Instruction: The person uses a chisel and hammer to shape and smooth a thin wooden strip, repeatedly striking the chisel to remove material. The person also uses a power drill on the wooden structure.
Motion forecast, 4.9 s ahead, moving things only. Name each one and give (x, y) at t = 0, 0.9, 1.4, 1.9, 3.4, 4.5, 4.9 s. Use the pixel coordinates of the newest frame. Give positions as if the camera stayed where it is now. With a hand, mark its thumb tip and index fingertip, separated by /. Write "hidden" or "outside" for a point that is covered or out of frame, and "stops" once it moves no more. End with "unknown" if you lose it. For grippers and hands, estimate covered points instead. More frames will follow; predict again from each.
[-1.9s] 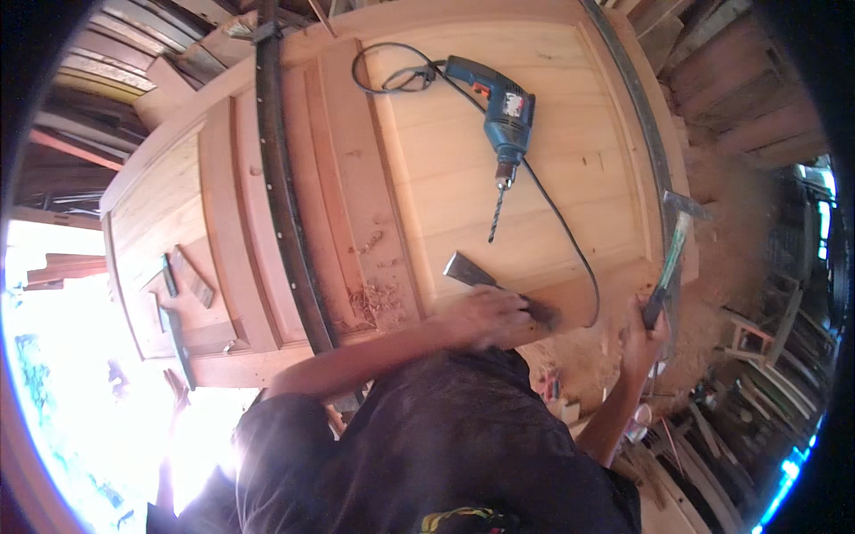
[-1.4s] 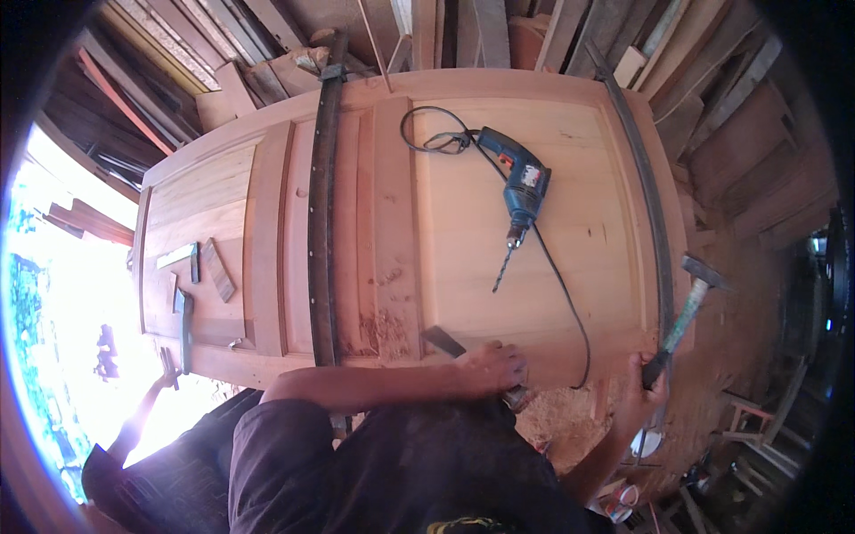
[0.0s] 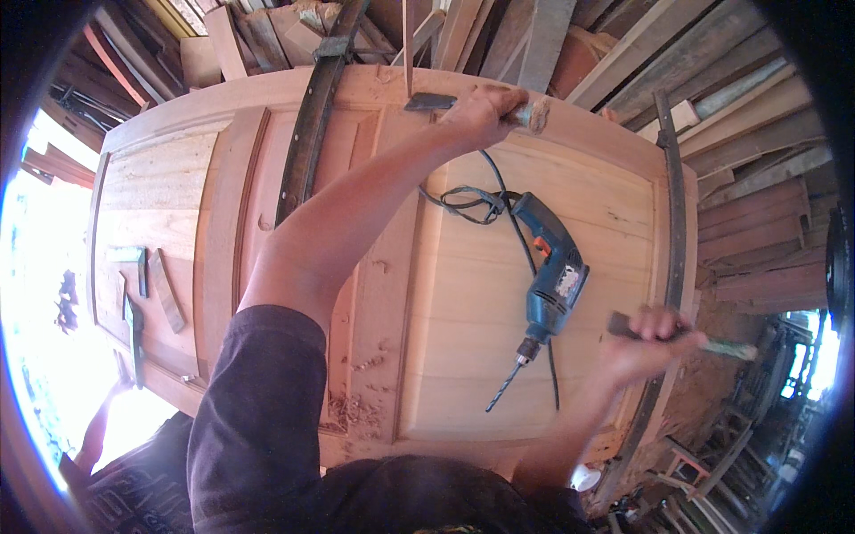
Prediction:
hammer with green and black handle: (695, 342) (630, 346) (599, 399) (578, 385) (551, 517) (617, 528) (652, 505)
wide flat chisel: (470, 108) (434, 44) (518, 191) (476, 462) outside outside (648, 523)
thin wooden strip: (407, 40) outside (544, 178) (502, 475) outside outside (644, 518)
left hand: (514, 121)/(525, 100) (459, 50)/(450, 29) (536, 200)/(539, 166) (492, 471)/(505, 465) outside outside (632, 519)/(656, 504)
right hand: (689, 325)/(671, 302) (619, 363)/(600, 376) (582, 423)/(572, 425) (562, 418)/(582, 411) outside outside (634, 518)/(639, 511)

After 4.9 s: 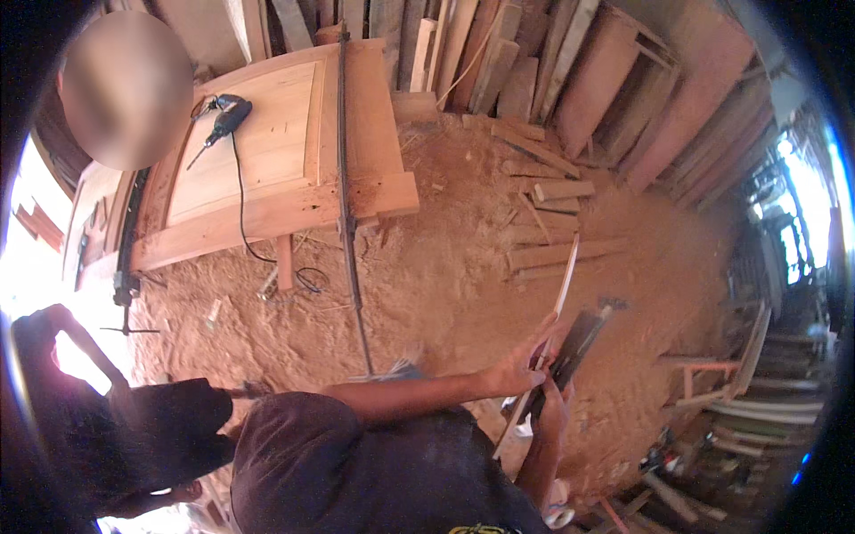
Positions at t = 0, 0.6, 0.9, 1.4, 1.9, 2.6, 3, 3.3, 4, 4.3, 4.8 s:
hammer with green and black handle: (583, 347) (555, 212) (474, 152) (406, 154) (388, 133) (306, 159) (331, 111) stops
wide flat chisel: (565, 358) (551, 234) (528, 206) (488, 163) (451, 127) (476, 107) (484, 98) (488, 101) (522, 116) (496, 59) (489, 90)
thin wooden strip: (545, 347) (485, 205) (461, 163) (388, 149) (361, 125) (299, 162) (322, 115) (433, 161) (446, 223) (471, 179) (490, 165)
left hand: (542, 372)/(561, 322) (495, 215)/(487, 198) (490, 155)/(467, 160) (431, 148)/(402, 161) (392, 113)/(377, 123) (297, 132)/(288, 158) (332, 116)/(336, 125) (439, 157)/(433, 170) (448, 216)/(451, 227) (473, 175)/(481, 188) (497, 163)/(504, 172)
right hand: (548, 370)/(554, 359) (533, 244)/(537, 234) (478, 199)/(481, 181) (443, 178)/(429, 158) (452, 133)/(440, 135) (468, 107)/(467, 112) (476, 94)/(483, 105) (480, 95)/(487, 107) (515, 111)/(515, 119) (491, 62)/(485, 58) (488, 92)/(478, 95)

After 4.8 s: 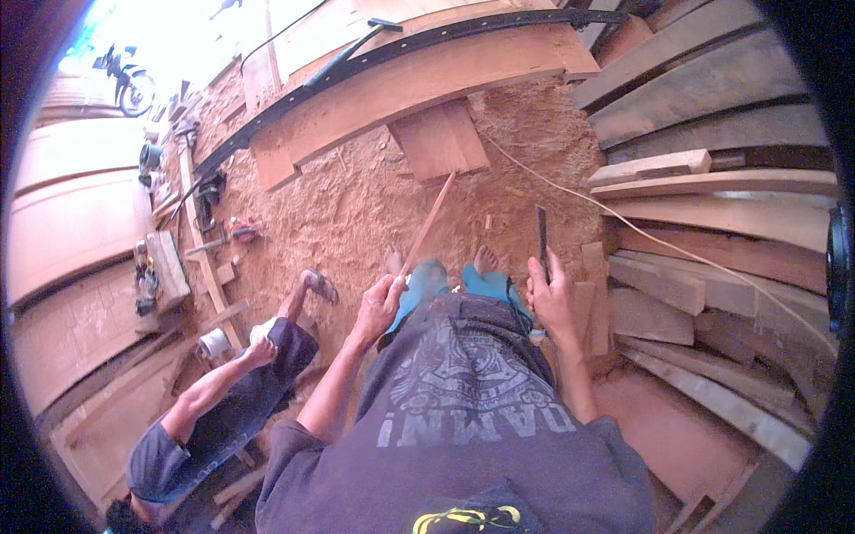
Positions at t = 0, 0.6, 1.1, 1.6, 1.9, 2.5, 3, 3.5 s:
wide flat chisel: (544, 264) (533, 221) (454, 260) (440, 266) (431, 255) (450, 236) (457, 232) (445, 236)
thin wooden strip: (403, 271) (416, 290) (402, 296) stops
left hand: (400, 280)/(402, 291) (412, 283)/(429, 303) (407, 265)/(415, 285) (413, 260)/(415, 277) (413, 258)/(414, 279) (414, 262)/(413, 284) (402, 259)/(415, 285) (408, 265)/(414, 288)
right hand: (531, 261)/(537, 248) (517, 229)/(528, 190) (445, 263)/(453, 235) (433, 262)/(443, 239) (422, 252)/(435, 230) (441, 231)/(454, 209) (450, 229)/(463, 211) (437, 233)/(450, 216)

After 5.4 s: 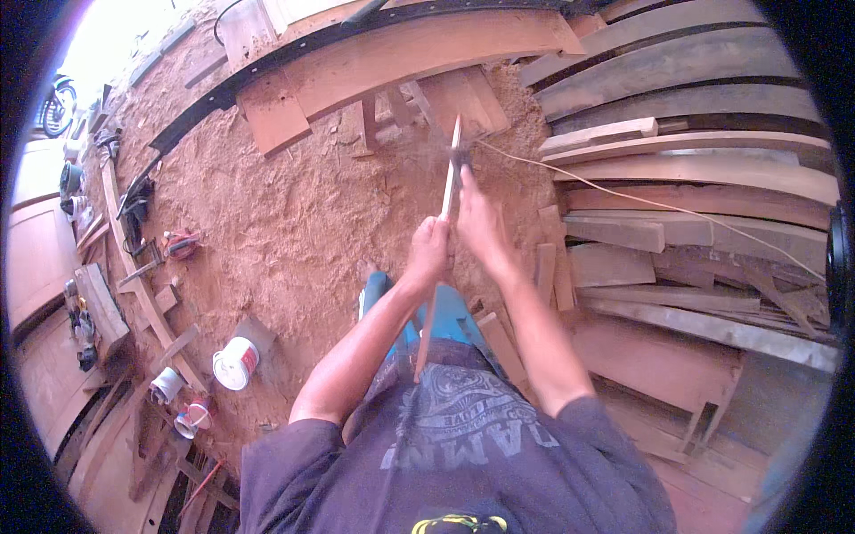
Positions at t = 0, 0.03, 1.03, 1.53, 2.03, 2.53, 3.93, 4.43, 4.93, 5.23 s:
wide flat chisel: (468, 190) (470, 177) (472, 144) (470, 171) (461, 192) (474, 159) (477, 167) (478, 177) (475, 169) (478, 160)
thin wooden strip: (441, 240) (439, 237) (448, 223) (448, 229) (446, 225) (451, 231) stops
left hand: (443, 215)/(445, 233) (444, 214)/(445, 232) (450, 220)/(454, 237) (444, 211)/(454, 234) (442, 205)/(450, 227) (450, 211)/(455, 230) (445, 211)/(458, 233) (452, 219)/(461, 243) (451, 213)/(455, 238) (452, 213)/(455, 236)
right hand: (460, 186)/(463, 162) (461, 176)/(464, 152) (464, 135)/(468, 117) (463, 166)/(466, 143) (457, 199)/(460, 174) (468, 162)/(472, 139) (470, 170)/(472, 146) (471, 178)/(473, 154) (465, 168)/(471, 147) (473, 162)/(475, 139)

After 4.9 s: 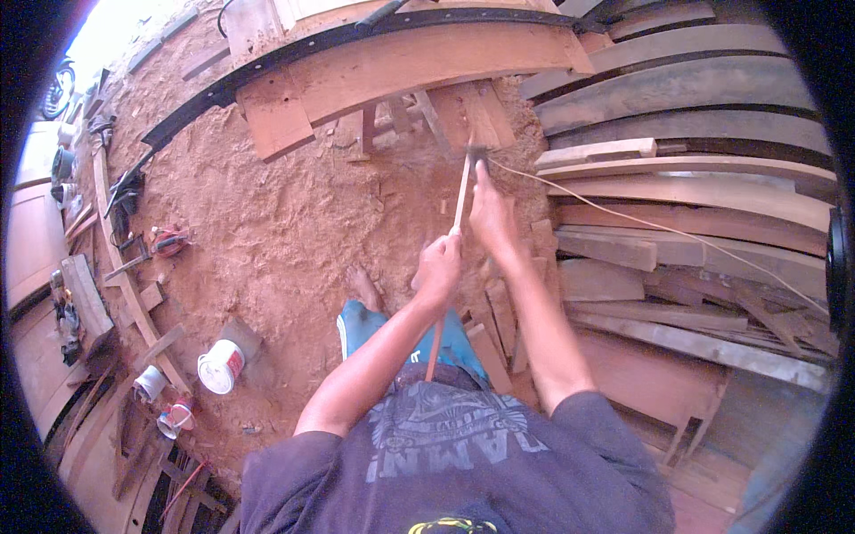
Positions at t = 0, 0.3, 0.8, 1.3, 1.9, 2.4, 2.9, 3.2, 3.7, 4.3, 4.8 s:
right hand: (473, 188)/(479, 166) (481, 181)/(484, 157) (481, 180)/(486, 154) (473, 191)/(478, 162) (475, 186)/(486, 161) (477, 197)/(481, 171) (481, 182)/(486, 160) (484, 179)/(490, 155) (484, 178)/(490, 154) (474, 206)/(479, 179) (483, 175)/(489, 149)

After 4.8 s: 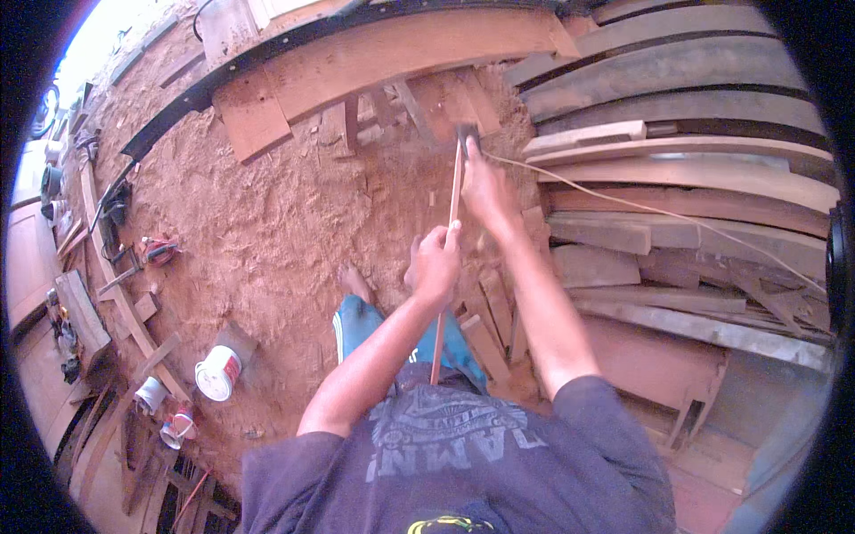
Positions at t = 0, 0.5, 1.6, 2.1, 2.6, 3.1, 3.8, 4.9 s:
hammer with green and black handle: (353, 7) (353, 7) (353, 7) (353, 7) (353, 7) (353, 7) (353, 7) outside
wide flat chisel: (474, 167) (536, 178) (498, 214) (475, 156) (471, 157) (506, 159) (452, 38) (460, 25)
thin wooden strip: (450, 244) (454, 211) (396, 224) (433, 225) (429, 223) (340, 239) (266, 388) (98, 71)
left hand: (450, 226)/(452, 239) (452, 190)/(471, 227) (400, 197)/(411, 219) (433, 202)/(443, 223) (434, 198)/(434, 219) (341, 245)/(339, 223) (232, 379)/(231, 368) (135, 54)/(143, 52)
right hand: (465, 164)/(470, 138) (528, 143)/(519, 143) (488, 200)/(490, 190) (464, 152)/(468, 131) (460, 160)/(466, 139) (494, 163)/(502, 159) (450, 49)/(446, 41) (393, 6)/(397, 11)

